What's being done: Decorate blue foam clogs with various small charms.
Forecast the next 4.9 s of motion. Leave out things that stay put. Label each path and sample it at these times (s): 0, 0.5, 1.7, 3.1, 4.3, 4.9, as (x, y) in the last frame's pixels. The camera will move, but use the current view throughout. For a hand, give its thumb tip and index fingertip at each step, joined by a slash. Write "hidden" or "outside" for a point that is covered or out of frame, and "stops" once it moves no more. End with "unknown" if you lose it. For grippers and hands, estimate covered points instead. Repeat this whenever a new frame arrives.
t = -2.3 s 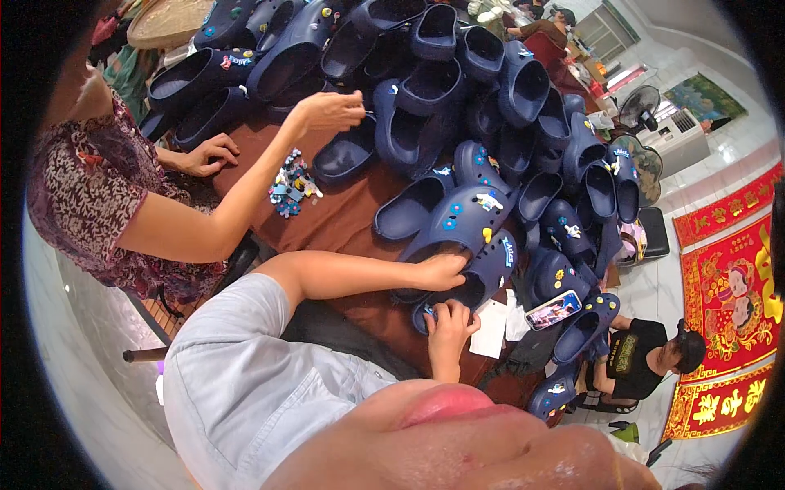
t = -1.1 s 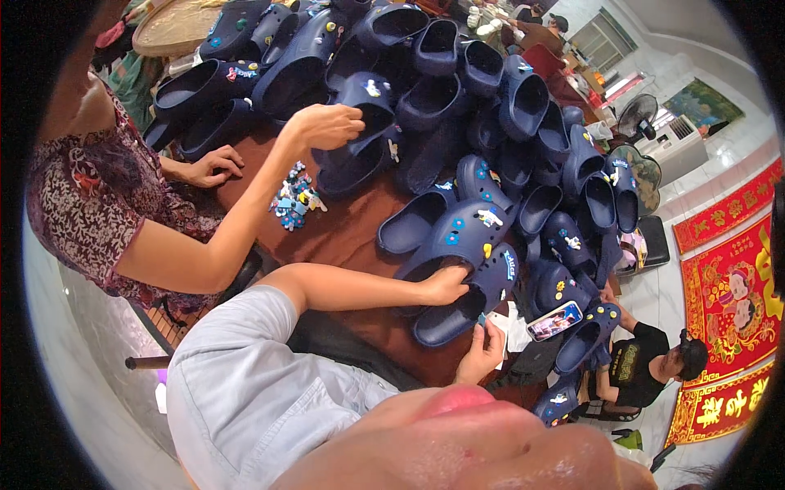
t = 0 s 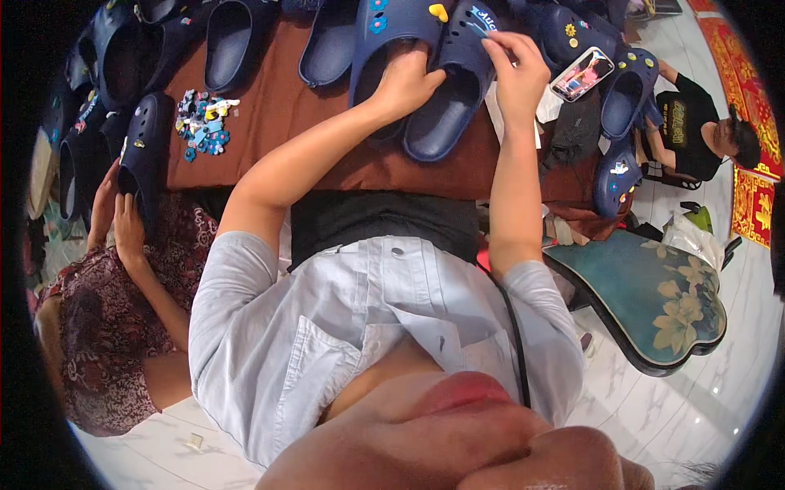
navy clog with Alice lettering: (455, 83) (452, 86) (452, 87) (460, 82) (462, 75) (465, 66)
blue and white Alice word charm: (477, 29) (455, 30) (457, 36) (475, 36) stops
left hand: (442, 74)/(424, 65) (449, 80)/(425, 59) (449, 80)/(423, 76) (457, 87)/(439, 61) (454, 80)/(434, 66) (455, 87)/(421, 75)
right hand: (490, 47)/(496, 42) (465, 35)/(467, 27) (483, 55)/(467, 39) (482, 94)/(498, 79) (423, 141)/(425, 129) (431, 147)/(436, 135)

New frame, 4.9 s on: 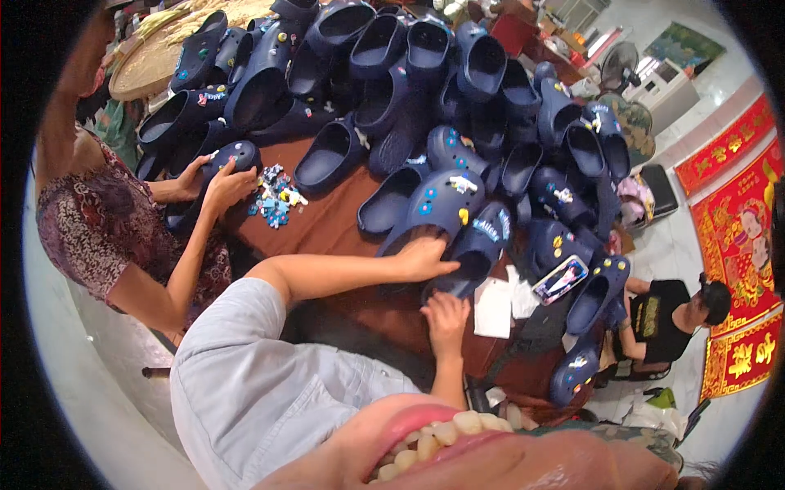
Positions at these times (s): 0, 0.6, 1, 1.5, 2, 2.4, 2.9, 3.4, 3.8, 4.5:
navy clog with blue flowers and yellow heart: (432, 218) (440, 233) (440, 233) (440, 233) (440, 233) (440, 233) (440, 233) (440, 233) (437, 219) (449, 230)
navy clog with Alice lettering: (472, 254) (487, 254) (487, 254) (487, 254) (487, 254) (487, 254) (487, 254) (487, 254) (487, 254) (500, 237)
navy clog with round yellow, white and word charms: (390, 198) (390, 198) (390, 198) (390, 198) (390, 198) (390, 198) (390, 198) (390, 198) (390, 198) (420, 183)
left hand: (460, 268)/(438, 251) (397, 259)/(407, 236) (304, 193)/(322, 170) (300, 72)/(315, 59) (265, 20)/(262, 5) outside unknown
right hand: (424, 310)/(431, 303) (479, 315)/(493, 305) (627, 413)/(642, 391) unknown

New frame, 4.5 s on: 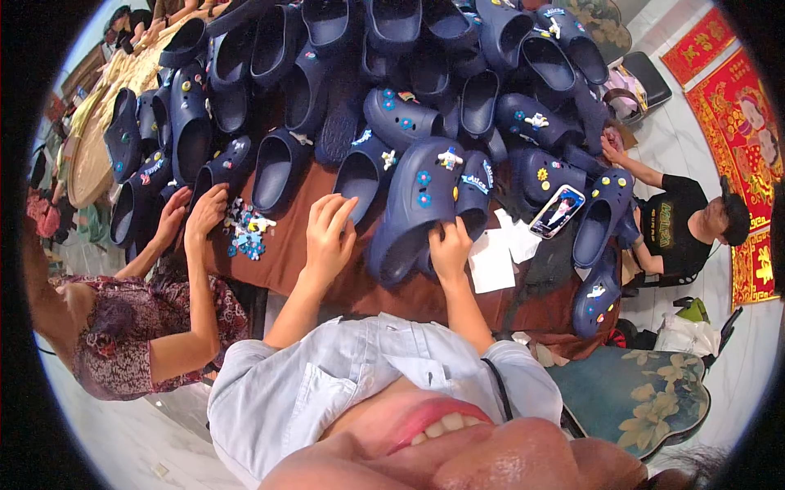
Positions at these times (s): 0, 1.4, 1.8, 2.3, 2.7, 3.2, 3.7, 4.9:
navy clog with blue flowers and yellow heart: (416, 206) (391, 209) (391, 212) (393, 211) (394, 214) (392, 212) (403, 217) (510, 17)
navy clog with Alice lettering: (472, 196) (453, 185) (454, 186) (456, 185) (459, 186) (455, 193) (466, 187) (552, 5)
left hand: (349, 222)/(354, 199) (368, 236)/(370, 225) (368, 237)/(368, 227) (368, 234)/(369, 224) (364, 236)/(366, 225) (360, 236)/(363, 224) (362, 237)/(365, 225) (365, 243)/(368, 233)
right hand: (434, 228)/(441, 223) (415, 236)/(422, 224) (413, 236)/(421, 223) (421, 223)/(430, 212) (419, 224)/(427, 215) (416, 225)/(425, 219) (435, 235)/(436, 232) (523, 10)/outside

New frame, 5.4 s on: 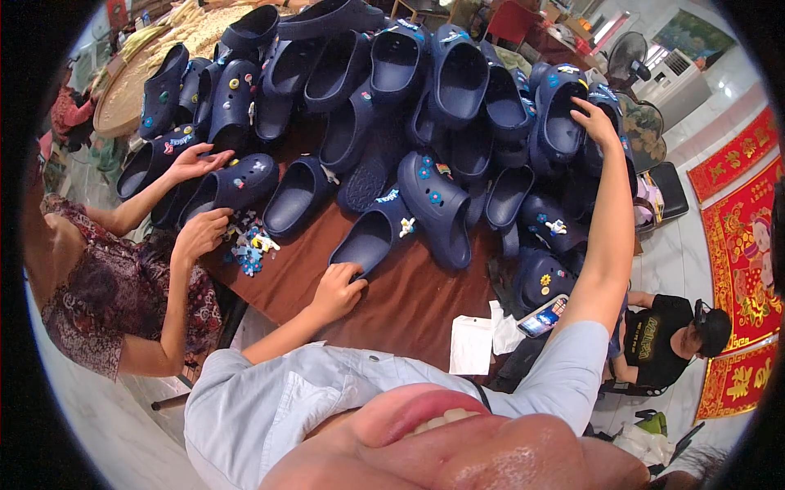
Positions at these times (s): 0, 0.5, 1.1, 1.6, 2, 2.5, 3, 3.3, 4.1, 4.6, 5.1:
navy clog with blue flowers and yellow heart: (559, 113) (553, 110) (553, 137) hidden hidden hidden hidden hidden hidden (548, 112) (548, 112)
navy clog with Alice lettering: (608, 110) (602, 112) hidden hidden hidden hidden hidden hidden hidden (594, 127) (594, 127)
navy clog with round yellow, white and word charms: (374, 234) (373, 235) (377, 227) (380, 223) (388, 257) (433, 277) (423, 288) (413, 285) stops
navy clog with blue flowers and rainbow charm: (435, 207) (435, 207) (435, 207) (433, 216) (427, 239) (374, 279) (363, 274) (372, 269) (371, 260) stops
white cartoon character charm: (407, 227) (407, 227) (407, 227) (407, 227) (410, 260) (453, 272) (451, 274) (441, 271) (448, 265) (451, 278) hidden
small round yellow charm: hidden hidden hidden hidden (418, 238) (456, 256) (445, 267) (445, 267) (445, 267) (445, 267) (440, 258)
round yellow-green face charm: hidden hidden hidden hidden (400, 211) (439, 230) (428, 236) stops
blue and white lettering charm: (388, 196) (388, 196) (388, 196) (388, 196) (379, 240) (395, 252) (413, 267) stops
rainbow flag charm: (444, 169) (444, 169) (444, 169) (437, 196) (430, 223) (420, 262) (389, 260) (395, 265) stops
left hand: (359, 292)/(364, 285) (358, 291)/(364, 284) (360, 285)/(366, 278) (363, 284)/(370, 278) (375, 333)/(386, 328) (387, 369)/(403, 363) (360, 292)/(369, 261) (401, 296)/(407, 249) (393, 275)/(405, 252) stops
right hand: (572, 115)/(573, 99) (566, 121)/(566, 101) (578, 139)/(583, 115) (453, 217)/(466, 205) (439, 217)/(440, 210) (373, 260)/(377, 249) (435, 297)/(467, 282) (417, 299)/(446, 278) (444, 268)/(451, 262) (462, 265)/(454, 268) (444, 247)/(454, 251)

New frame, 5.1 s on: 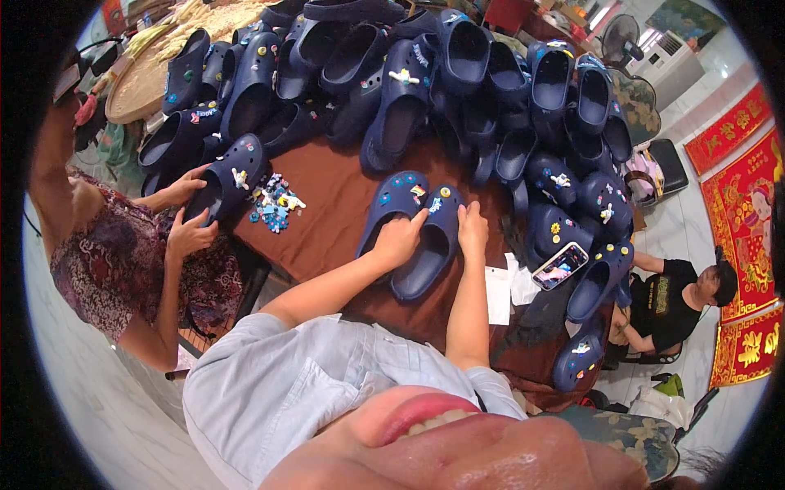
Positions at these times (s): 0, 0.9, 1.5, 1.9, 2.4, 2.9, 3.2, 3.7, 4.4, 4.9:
navy clog with round yellow, white and word charms: (428, 244) (429, 244) (426, 251) (429, 248) (436, 264) stops
navy clog with blue flowers and rainbow charm: (391, 214) (391, 213) (394, 213) (393, 214) (399, 229) stops
small round yellow charm: (462, 211) (468, 218) hidden hidden hidden (507, 287) stops
round yellow-green face charm: (445, 192) (445, 192) (456, 181) (502, 255) (503, 267) (504, 280) stops
blue and white lettering charm: (434, 206) (434, 206) (434, 206) (434, 206) (434, 206) (445, 227) (460, 235) (483, 269) (483, 278) (483, 278)
rainbow flag charm: (418, 194) (418, 194) (418, 194) (418, 194) (418, 194) (418, 194) (418, 194) (418, 194) (479, 223) (488, 259)
left hand: (415, 233)/(425, 210) (414, 234)/(424, 209) (414, 235)/(425, 211) (412, 237)/(424, 210) (419, 255)/(431, 224) (421, 254)/(434, 215) (419, 256)/(434, 218) (421, 255)/(436, 231) stops
right hand: (460, 208)/(470, 213) (478, 206)/(475, 202) (450, 186)/(453, 186) (495, 259)/(499, 253) (483, 248)/(493, 239) (441, 228)/(444, 225) (456, 233)/(458, 233) (490, 253)/(494, 251) (475, 223)/(480, 223) (473, 234)/(477, 227)

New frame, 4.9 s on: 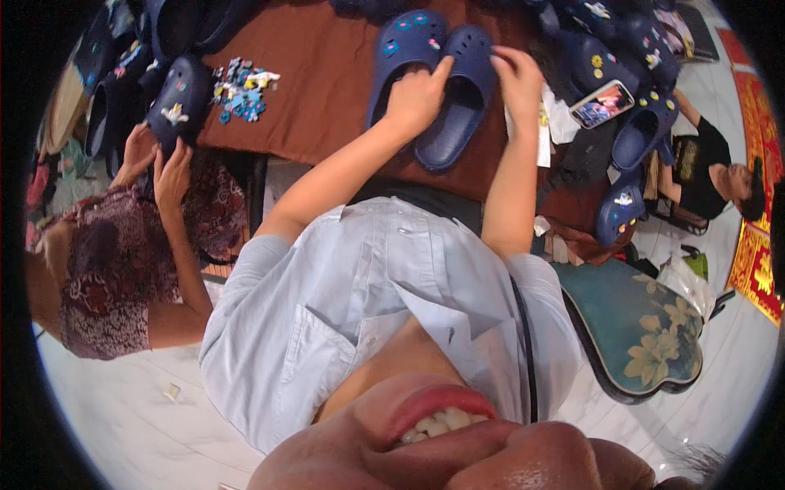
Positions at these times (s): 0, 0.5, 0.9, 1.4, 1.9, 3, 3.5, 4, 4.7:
navy clog with round yellow, white and word charms: (456, 98) (451, 105) (450, 109) (456, 97) (452, 115) (450, 105) (448, 108) (452, 104) (455, 90)
rainbow flag charm: (521, 90) (528, 117) (528, 117) hidden hidden hidden hidden hidden hidden
blue flower charm: (421, 20) (433, 30) (438, 38) (522, 93) hidden hidden hidden hidden hidden
blue flower charm: (390, 48) (390, 48) (390, 48) (390, 48) (390, 48) (390, 48) (385, 47) (384, 49) (517, 121)
right hand: (495, 59)/(498, 52) (421, 44)/(431, 39) (426, 47)/(440, 45) (519, 89)/(525, 88) (422, 29)/(409, 16) (405, 39)/(404, 29) (393, 52)/(392, 45) (393, 52)/(389, 45) (516, 113)/(517, 111)

